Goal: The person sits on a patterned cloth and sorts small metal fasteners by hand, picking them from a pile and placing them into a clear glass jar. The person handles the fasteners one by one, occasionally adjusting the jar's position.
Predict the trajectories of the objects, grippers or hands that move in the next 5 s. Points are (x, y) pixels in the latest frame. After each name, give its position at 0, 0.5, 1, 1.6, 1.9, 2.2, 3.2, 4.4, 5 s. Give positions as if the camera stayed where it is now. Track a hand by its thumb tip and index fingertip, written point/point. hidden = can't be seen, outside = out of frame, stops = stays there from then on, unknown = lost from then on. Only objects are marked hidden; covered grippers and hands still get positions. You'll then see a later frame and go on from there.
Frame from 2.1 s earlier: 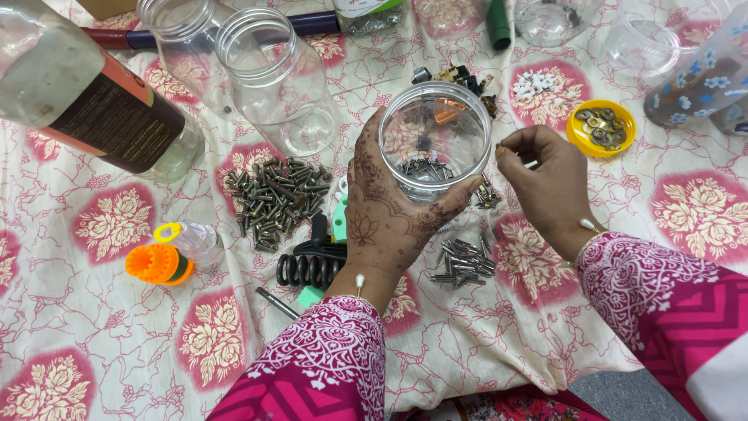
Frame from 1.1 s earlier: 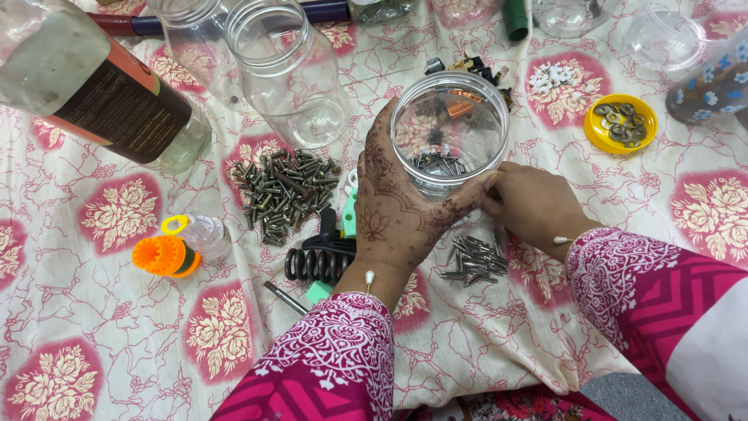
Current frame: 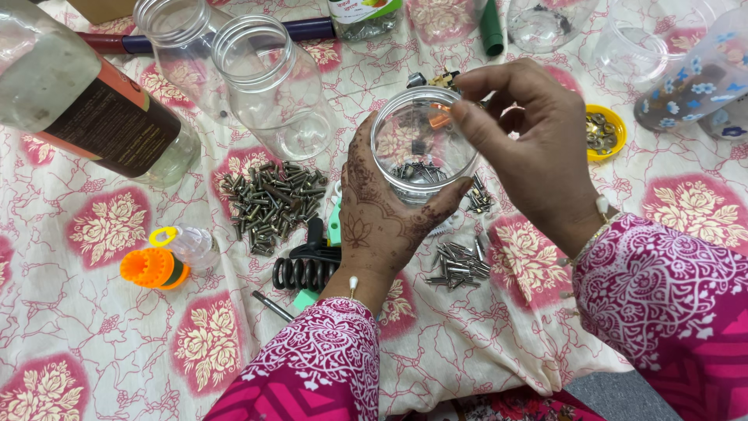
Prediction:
small metal fastener: hidden hidden (481, 194) (496, 152) (478, 64) hidden hidden hidden hidden
thin metal nail: hidden hidden hidden hidden hidden hidden hidden (484, 200) (503, 146)
right hand: (466, 110)/(468, 98) (482, 213)/(479, 196) (491, 202)/(490, 195) (500, 156)/(497, 149) (502, 79)/(492, 75) (506, 173)/(506, 165) (513, 218)/(511, 207) (492, 212)/(491, 203) (503, 156)/(507, 156)

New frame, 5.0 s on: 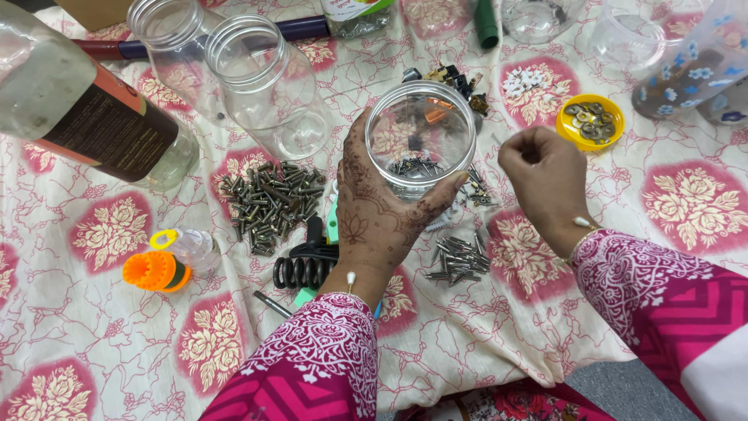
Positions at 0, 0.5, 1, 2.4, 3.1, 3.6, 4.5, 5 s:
thin metal nail: (497, 140) (476, 101) hidden hidden hidden hidden hidden hidden
left hand: (462, 185)/(367, 112) (460, 186)/(367, 113) (465, 192)/(372, 118) (462, 202)/(369, 123) stops
right hand: (497, 150)/(501, 150) (481, 115)/(478, 108) (490, 211)/(486, 202) (502, 141)/(496, 130) (487, 206)/(490, 198) (485, 177)/(494, 172) (479, 180)/(479, 162) (482, 201)/(482, 194)

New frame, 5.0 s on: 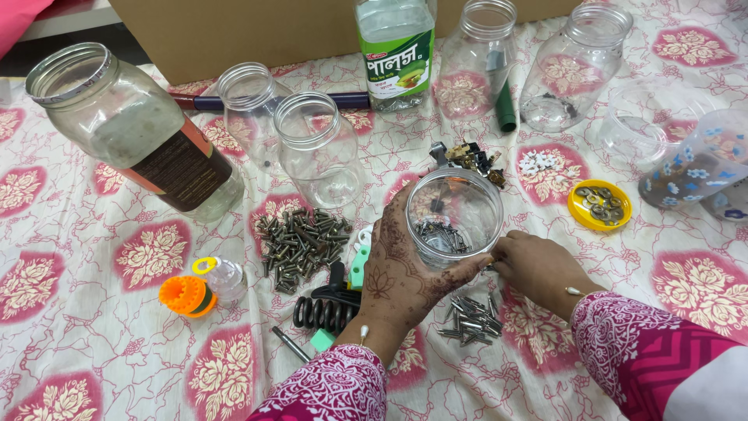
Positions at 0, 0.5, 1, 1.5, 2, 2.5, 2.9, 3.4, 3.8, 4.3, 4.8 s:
small metal fastener: hidden (509, 211) (468, 204) hidden hidden hidden hidden hidden hidden hidden hidden
small metal fastener: hidden hidden hidden hidden hidden (504, 205) (465, 181) hidden hidden hidden hidden
right hand: (499, 266)/(499, 260) (508, 214)/(513, 212) (475, 212)/(479, 196) (486, 254)/(480, 234) (490, 270)/(486, 250) (501, 213)/(504, 208) (476, 189)/(476, 178) (511, 197)/(510, 193) (492, 276)/(495, 260) (493, 268)/(498, 266) (498, 266)/(502, 264)

